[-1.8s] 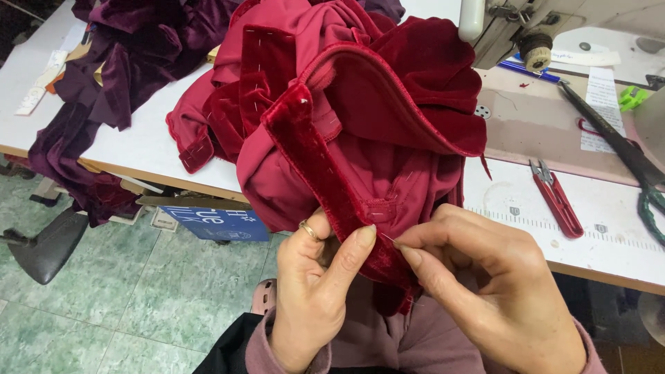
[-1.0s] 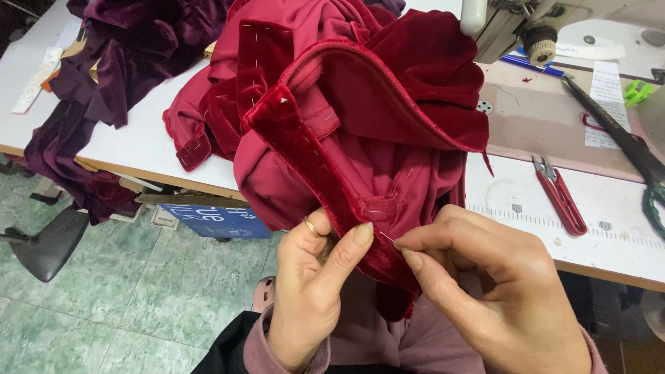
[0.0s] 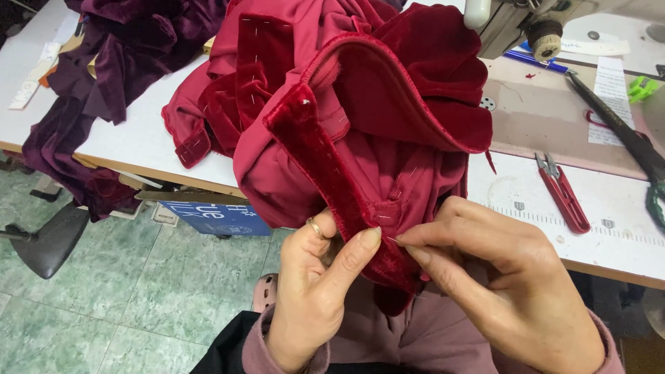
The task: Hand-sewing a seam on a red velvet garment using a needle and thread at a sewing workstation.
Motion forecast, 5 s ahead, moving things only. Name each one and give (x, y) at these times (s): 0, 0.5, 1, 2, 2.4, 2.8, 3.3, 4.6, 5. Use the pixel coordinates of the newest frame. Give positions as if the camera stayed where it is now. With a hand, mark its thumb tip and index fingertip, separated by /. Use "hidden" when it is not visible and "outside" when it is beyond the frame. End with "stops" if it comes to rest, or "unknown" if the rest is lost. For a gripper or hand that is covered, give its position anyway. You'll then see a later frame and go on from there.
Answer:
red velvet garment: (340, 135) (339, 135) (340, 137) (345, 144) stops
sewing needle with thread: (392, 239) (392, 240) (395, 244) (413, 236) (420, 244) (407, 235) (400, 234) (399, 242) (410, 231)
left hand: (375, 233)/(383, 230) (374, 235)/(381, 238) (376, 238)/(385, 234) (395, 231)/(397, 227) (396, 234)/(392, 235) (403, 239)/(399, 245) (401, 236)/(390, 249) (400, 240)/(385, 255) (399, 232)/(390, 246)
right hand: (413, 253)/(398, 246) (416, 253)/(394, 241) (415, 251)/(397, 249) (418, 265)/(426, 240) (430, 251)/(432, 250) (423, 239)/(420, 229) (421, 242)/(413, 230) (407, 244)/(414, 240) (435, 257)/(428, 230)

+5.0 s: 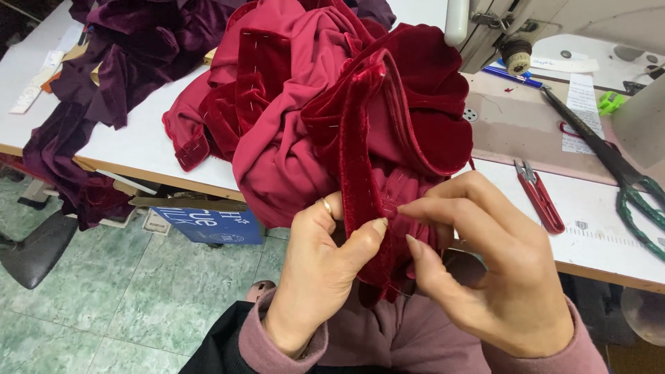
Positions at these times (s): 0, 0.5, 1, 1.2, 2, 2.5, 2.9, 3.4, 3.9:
sewing needle with thread: (392, 214) (391, 217) (385, 217) (384, 217) (380, 223) (381, 221) (389, 226) (388, 223) (384, 227)
right hand: (413, 236)/(407, 212) (412, 225)/(403, 215) (401, 224)/(379, 202) (396, 225)/(380, 204) (396, 225)/(390, 218) (393, 220)/(391, 217) (409, 224)/(400, 225) (408, 235)/(400, 220) (397, 242)/(396, 219)

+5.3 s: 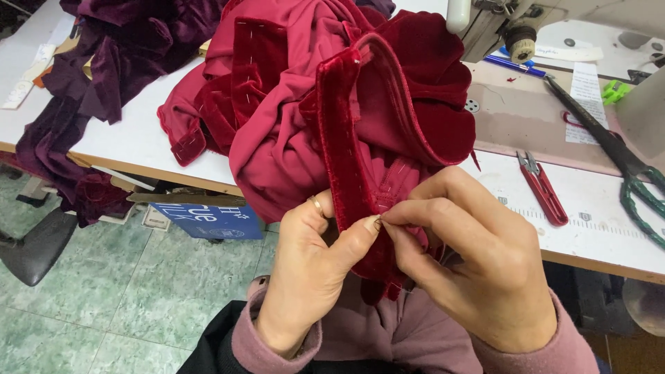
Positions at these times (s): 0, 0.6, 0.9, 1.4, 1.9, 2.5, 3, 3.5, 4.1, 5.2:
sewing needle with thread: (379, 219) (375, 216) (371, 220) (386, 228) (388, 232) (389, 233) (384, 228) (378, 220) (388, 222) (382, 217)
right hand: (388, 221)/(393, 214) (387, 226)/(374, 200) (385, 223)/(377, 214) (405, 223)/(397, 218) (408, 238)/(407, 239) (399, 248)/(387, 229) (395, 229)/(396, 223) (392, 223)/(387, 215) (397, 222)/(400, 219) (395, 215)/(394, 212)

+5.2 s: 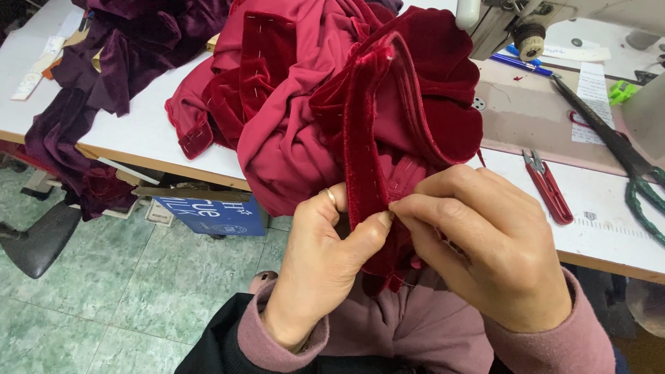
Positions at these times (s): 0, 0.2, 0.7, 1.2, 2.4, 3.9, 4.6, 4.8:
sewing needle with thread: (391, 208) (394, 209) (390, 215) (383, 212) (393, 206) (392, 213) (401, 217) (402, 218)
right hand: (404, 206)/(403, 203) (407, 209)/(407, 205) (406, 224)/(401, 214) (398, 215)/(392, 207) (412, 207)/(401, 198) (399, 223)/(400, 207) (415, 220)/(419, 220) (417, 221)/(429, 210)

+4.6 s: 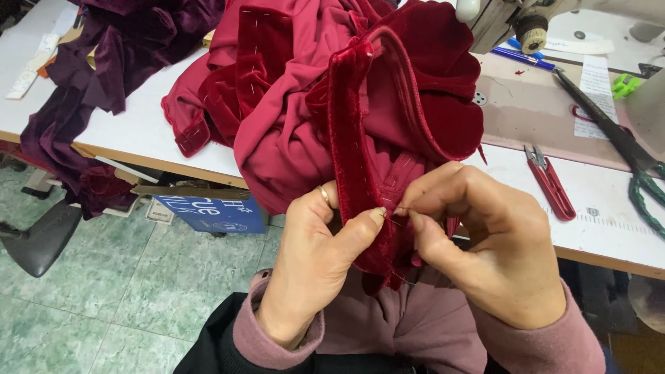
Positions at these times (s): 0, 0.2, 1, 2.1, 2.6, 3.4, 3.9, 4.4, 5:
left hand: (380, 210)/(372, 222) (380, 211)/(373, 220) (384, 211)/(377, 222) (387, 215)/(385, 223) (389, 214)/(387, 223) (388, 220)/(387, 227) (393, 215)/(392, 222) (389, 216)/(387, 224) (388, 219)/(387, 227)
right hand: (415, 218)/(419, 219) (417, 220)/(429, 209) (407, 215)/(410, 213) (405, 210)/(409, 210) (400, 211)/(405, 215) (403, 209)/(403, 210) (406, 214)/(407, 212) (407, 211)/(408, 210) (405, 216)/(404, 211)

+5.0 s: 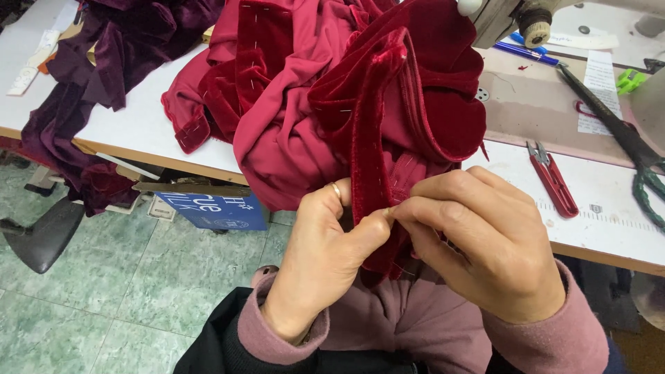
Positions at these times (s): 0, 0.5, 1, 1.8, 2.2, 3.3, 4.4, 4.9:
sewing needle with thread: (392, 212) (389, 210) (391, 205) (388, 206) (392, 212) (378, 214) (446, 180) (440, 186)
left hand: (388, 215)/(386, 222) (388, 217)/(389, 225) (385, 210)/(387, 216) (384, 210)/(385, 215) (380, 204)/(383, 209) (381, 213)/(379, 211) (361, 197)/(367, 193) (365, 200)/(369, 200)
right hand: (404, 211)/(404, 206) (405, 206)/(400, 202) (406, 203)/(404, 201) (404, 204)/(401, 199) (406, 218)/(401, 206) (391, 220)/(388, 207) (455, 185)/(462, 180) (453, 188)/(459, 187)

